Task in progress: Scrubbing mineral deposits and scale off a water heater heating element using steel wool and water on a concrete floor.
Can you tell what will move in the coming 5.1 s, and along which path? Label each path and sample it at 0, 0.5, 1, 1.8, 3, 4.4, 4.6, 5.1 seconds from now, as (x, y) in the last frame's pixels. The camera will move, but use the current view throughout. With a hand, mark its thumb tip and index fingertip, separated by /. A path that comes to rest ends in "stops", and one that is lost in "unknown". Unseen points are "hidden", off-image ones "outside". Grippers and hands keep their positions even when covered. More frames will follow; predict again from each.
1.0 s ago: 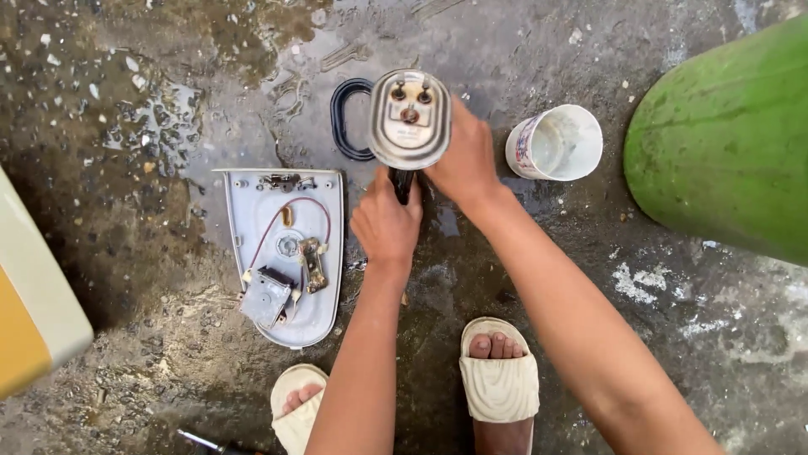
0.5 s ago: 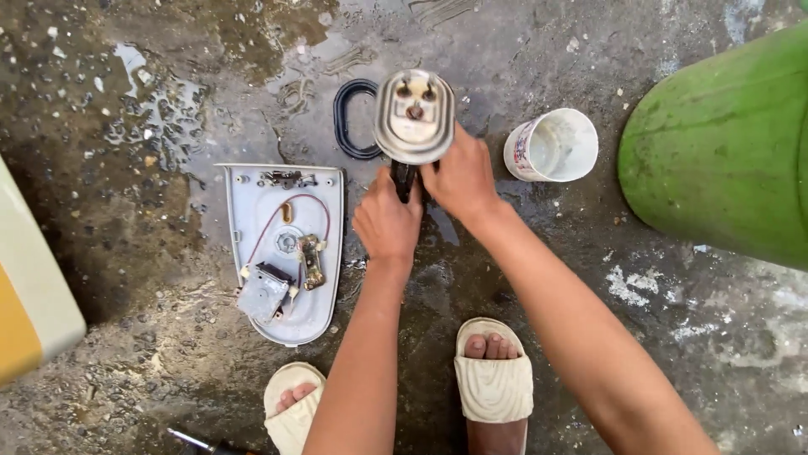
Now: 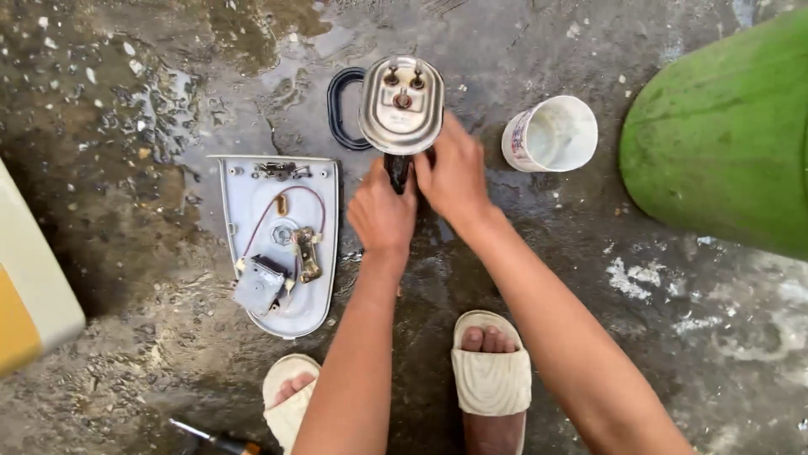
heating element with oval metal flange: (401, 114) (401, 116) (392, 119) (394, 130) (456, 97) (445, 100) (443, 104) (438, 104)
left hand: (408, 169)/(386, 178) (406, 172)/(387, 177) (405, 168)/(385, 170) (404, 177)/(380, 167) (417, 109)/(414, 63) (391, 135)/(396, 117) stops
right hand: (418, 133)/(422, 122) (411, 101)/(424, 97) (415, 134)/(418, 135) (425, 115)/(431, 120) (443, 158)/(453, 140) (420, 141)/(426, 148) (415, 140)/(425, 159) (416, 155)/(421, 151)

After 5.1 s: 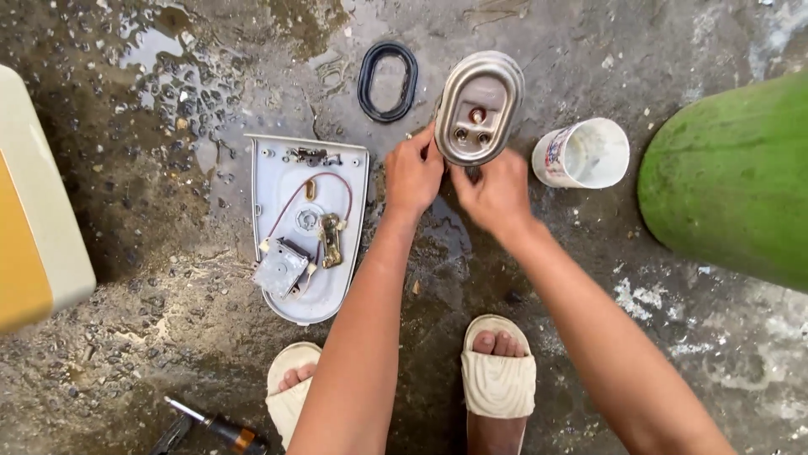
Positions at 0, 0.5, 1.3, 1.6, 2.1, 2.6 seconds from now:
heating element with oval metal flange: (478, 112) (459, 119) (455, 111) (439, 115) (479, 85) (484, 114)
steel wool pad: hidden hidden hidden (481, 143) (496, 173) (477, 189)
left hand: (427, 139)/(431, 121) (423, 141)/(437, 135) (428, 141)/(430, 166) (422, 140)/(430, 160) (486, 196)/(434, 169) (456, 217)/(432, 183)
right hand: (456, 159)/(459, 156) (453, 159)/(461, 157) (463, 140)/(464, 138) (464, 137)/(463, 130) (495, 171)/(493, 154) (469, 202)/(476, 178)

